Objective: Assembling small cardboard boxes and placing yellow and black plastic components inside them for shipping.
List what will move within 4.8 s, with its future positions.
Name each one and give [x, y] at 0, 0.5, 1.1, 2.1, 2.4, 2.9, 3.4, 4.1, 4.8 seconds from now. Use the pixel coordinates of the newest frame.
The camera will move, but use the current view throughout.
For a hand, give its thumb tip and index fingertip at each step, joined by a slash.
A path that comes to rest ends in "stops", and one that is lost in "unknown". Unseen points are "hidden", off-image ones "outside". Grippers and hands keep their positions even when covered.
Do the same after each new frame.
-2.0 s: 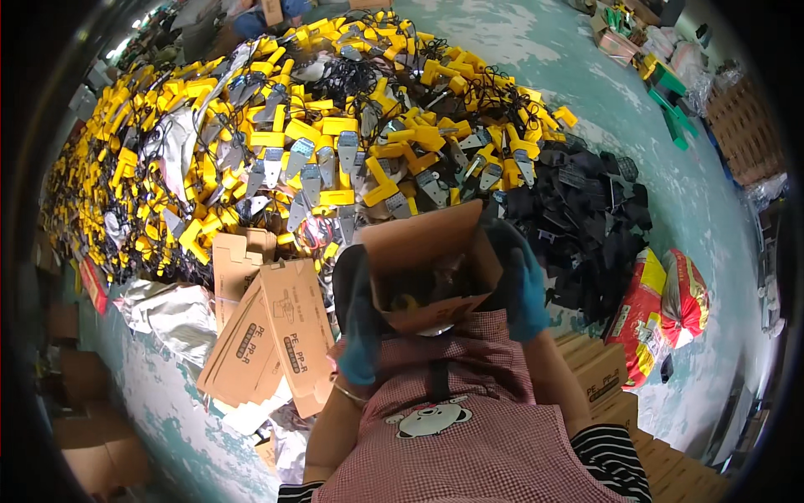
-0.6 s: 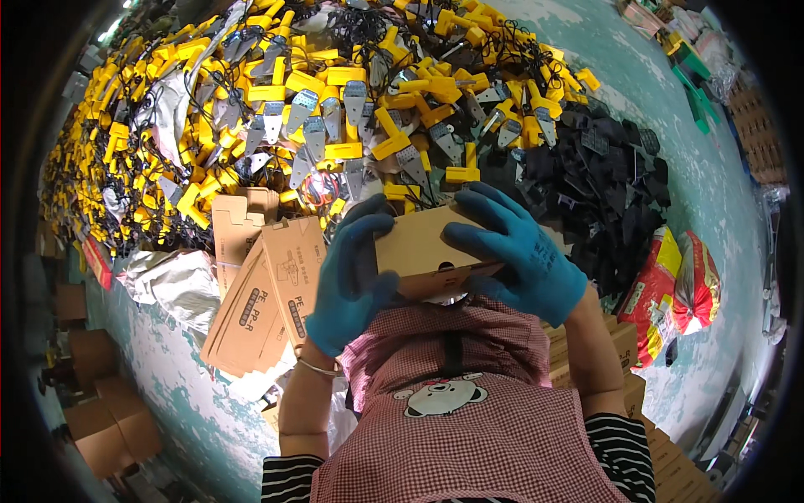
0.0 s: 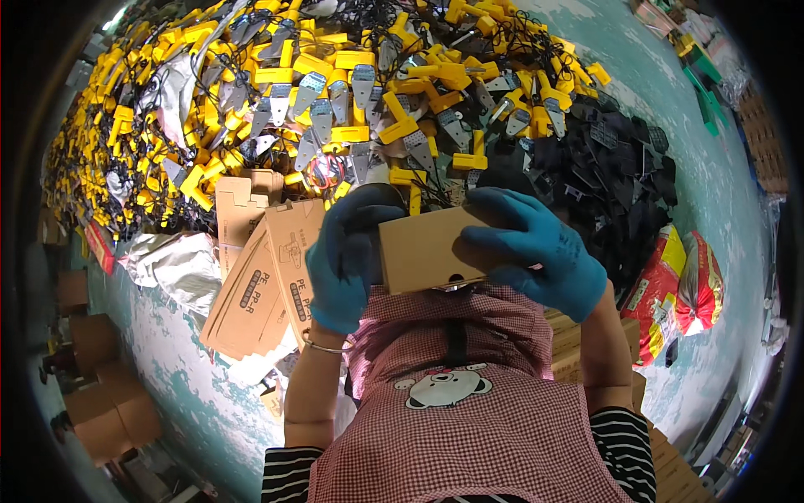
brown PE PP-R cardboard box: [436, 249] [446, 231] [442, 232] [446, 238] [457, 243] [469, 254] [449, 253] [463, 274] [476, 266]
left hand: [385, 243]/[380, 198] [422, 257]/[394, 212] [431, 286]/[423, 266] [414, 262]/[419, 225] [446, 230]/[444, 199] [450, 241]/[453, 215] [404, 227]/[403, 194] [443, 240]/[449, 227] [454, 296]/[467, 261]
right hand: [489, 273]/[470, 226] [499, 248]/[475, 199] [501, 244]/[475, 215] [487, 265]/[470, 231] [478, 277]/[467, 252] [464, 302]/[468, 287] [461, 297]/[461, 285] [464, 298]/[463, 291] [480, 294]/[509, 245]

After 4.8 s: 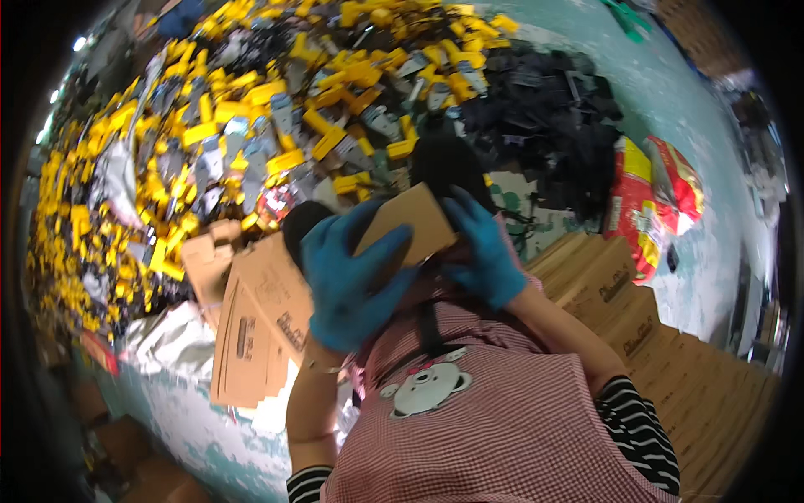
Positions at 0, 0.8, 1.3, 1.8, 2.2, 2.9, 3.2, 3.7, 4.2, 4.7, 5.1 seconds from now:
brown PE PP-R cardboard box: [408, 230] [600, 289] [618, 280] stops
brown PE PP-R cardboard box: [279, 289] [279, 289] [282, 307] [275, 306] [299, 217] [397, 206] [360, 243] [385, 235] [399, 254] [394, 268] [377, 270]
left hand: [407, 270]/[403, 231] [246, 247]/[237, 225] [267, 311]/[250, 316] [263, 308]/[250, 311] [229, 286]/[212, 263] [393, 251]/[376, 213] [313, 237]/[303, 210] [362, 243]/[320, 216] [384, 269]/[361, 230] [417, 310]/[380, 245] [392, 306]/[332, 243]
right hand: [441, 263]/[449, 206] [615, 256]/[629, 249] [569, 246]/[578, 234] [557, 245]/[558, 230] [485, 129]/[475, 103] [408, 173]/[421, 131] [424, 242]/[409, 192] [420, 230]/[425, 188] [436, 247]/[420, 204] [417, 257]/[402, 217] [422, 237]/[395, 206]

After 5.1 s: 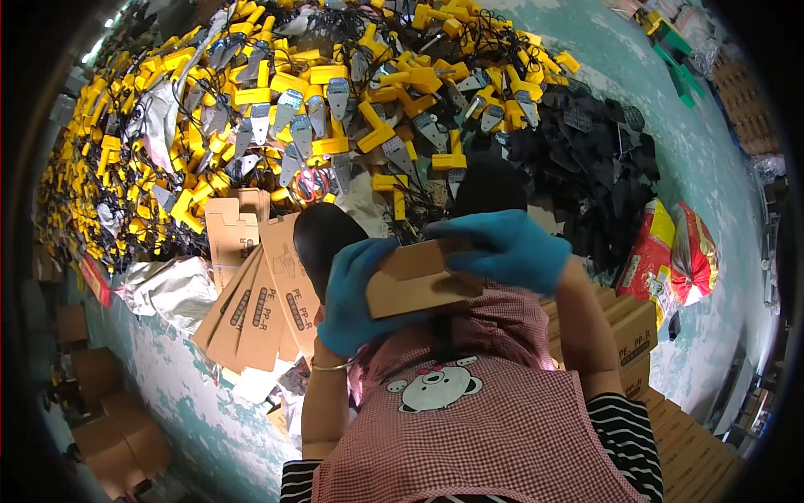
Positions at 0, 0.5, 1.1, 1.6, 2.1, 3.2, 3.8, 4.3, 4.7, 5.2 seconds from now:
brown PE PP-R cardboard box: [421, 277] [394, 240] [403, 260] [399, 233] [412, 235] [384, 269] [397, 277] [385, 212] [467, 210] [420, 209]
yellow pipe welding tool with cord: [513, 212] [513, 212] [513, 212] [513, 212] [513, 212] [547, 224] [464, 229] hidden hidden hidden
black tool stand: hidden hidden [523, 180] [532, 192] [480, 233] hidden hidden hidden hidden hidden
left hand: [420, 312]/[382, 238] [248, 290]/[256, 265] [329, 278]/[337, 237] [335, 244]/[325, 225] [358, 235]/[349, 215] [359, 285]/[333, 242] [387, 265]/[359, 235] [470, 271]/[490, 193] [437, 234]/[410, 177] [458, 275]/[455, 245]
right hand: [467, 256]/[449, 220] [526, 209]/[521, 196] [537, 209]/[539, 201] [538, 194]/[538, 187] [495, 227]/[486, 212] [589, 191]/[577, 192] [513, 228]/[515, 205] [578, 214]/[561, 207] [551, 241]/[540, 212] [487, 229]/[472, 209]

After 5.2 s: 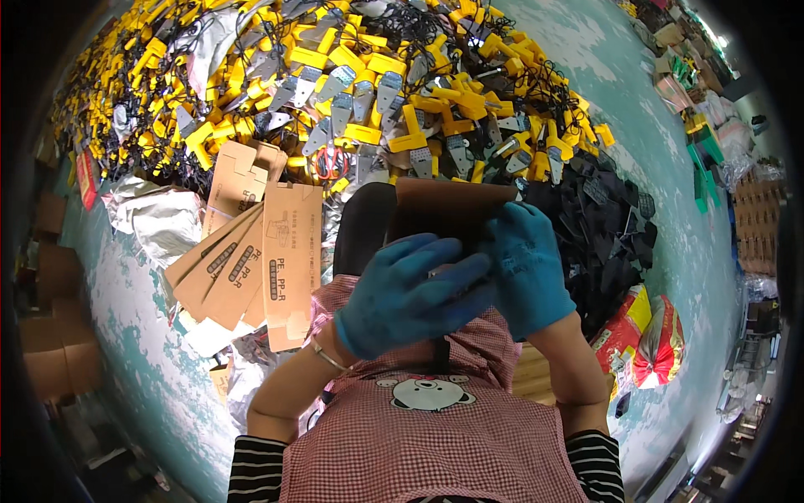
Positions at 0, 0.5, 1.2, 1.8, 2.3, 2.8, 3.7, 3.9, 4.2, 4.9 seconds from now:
brown PE PP-R cardboard box: [446, 220] [435, 208] [443, 239] [432, 242] [467, 244] [472, 249] [454, 219] [441, 236] stops
small clear bag of parts: hidden hidden hidden hidden hidden [294, 365] [475, 224] [475, 224] hidden hidden
left hand: [458, 291]/[468, 263] [454, 268]/[462, 252] [262, 368]/[245, 351] [267, 361]/[254, 355] [254, 370]/[246, 374] [313, 368]/[298, 361] [407, 245]/[416, 197] [395, 244]/[389, 202] [408, 235]/[395, 184] [400, 262]/[415, 222]
right hand: [491, 258]/[484, 236] [486, 291]/[481, 262] [520, 275]/[510, 254] [516, 281]/[501, 257] [545, 275]/[539, 246] [553, 291]/[539, 246] [514, 278]/[521, 249] [499, 254]/[512, 217] [482, 237]/[494, 194] [471, 268]/[460, 226]

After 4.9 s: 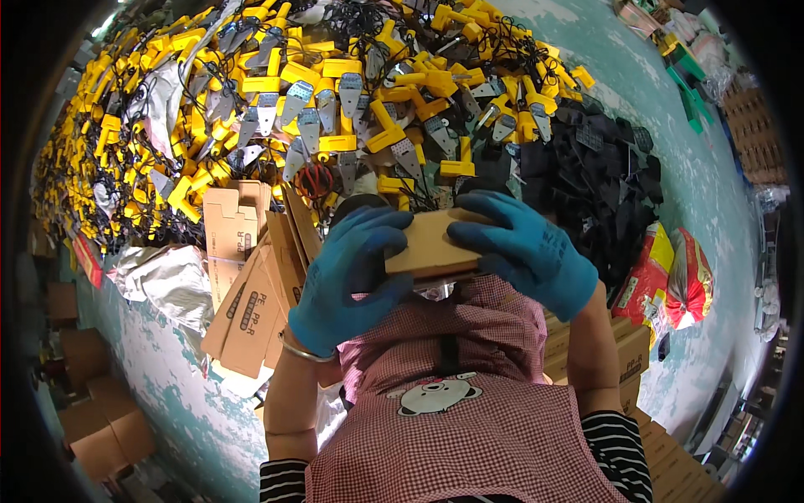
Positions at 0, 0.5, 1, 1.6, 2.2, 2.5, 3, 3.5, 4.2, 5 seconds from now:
brown PE PP-R cardboard box: [433, 245] [430, 241] [439, 246] [437, 249] [475, 273] [481, 280] [469, 274] [500, 264] [596, 419] hidden
flat PE PP-R cardboard carton: [286, 262] [286, 262] [286, 262] [286, 262] [286, 262] [286, 262] [286, 262] hidden hidden [297, 298]
left hand: [400, 280]/[403, 237] [393, 294]/[400, 278] [389, 290]/[395, 275] [389, 212]/[387, 195] [435, 250]/[446, 233] [431, 262]/[442, 248] [431, 312]/[452, 261] [410, 332]/[346, 219] [418, 238]/[400, 177] [284, 284]/[254, 286]
right hand: [475, 268]/[453, 228] [472, 270]/[452, 232] [465, 293]/[458, 282] [445, 308]/[449, 292] [457, 308]/[465, 304] [459, 310]/[465, 304] [480, 320]/[478, 303] [489, 295]/[526, 210] [635, 397]/[643, 412] [562, 248]/[564, 219]

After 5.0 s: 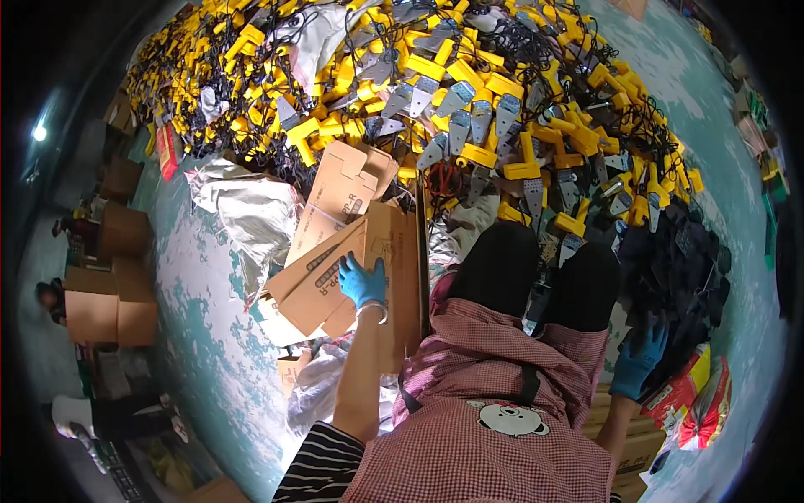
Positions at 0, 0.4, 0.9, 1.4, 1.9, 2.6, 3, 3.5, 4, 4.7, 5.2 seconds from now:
brown PE PP-R cardboard box: [418, 258] [428, 224] [313, 249] [660, 252] [630, 320] [610, 321] [608, 337] [591, 342] [591, 356] [492, 253] [548, 330]
flat PE PP-R cardboard carton: [392, 279] [354, 249] stops
left hand: [380, 260]/[349, 249] [444, 265]/[417, 233] [279, 255]/[274, 250] [564, 268]/[570, 219] [571, 330]/[579, 291] [549, 283]/[538, 244] [546, 316]/[544, 259] [517, 368]/[550, 311] [527, 372]/[555, 305] [305, 251]/[334, 223] [426, 341]/[461, 280]
right hand: [638, 336]/[651, 311] [625, 349]/[637, 330] [641, 323]/[649, 303] [733, 271]/[729, 223] [605, 268]/[626, 247] [585, 307]/[605, 281] [572, 341]/[592, 294] [565, 324]/[575, 294] [556, 334]/[569, 312] [609, 304]/[625, 278] [589, 324]/[581, 312]

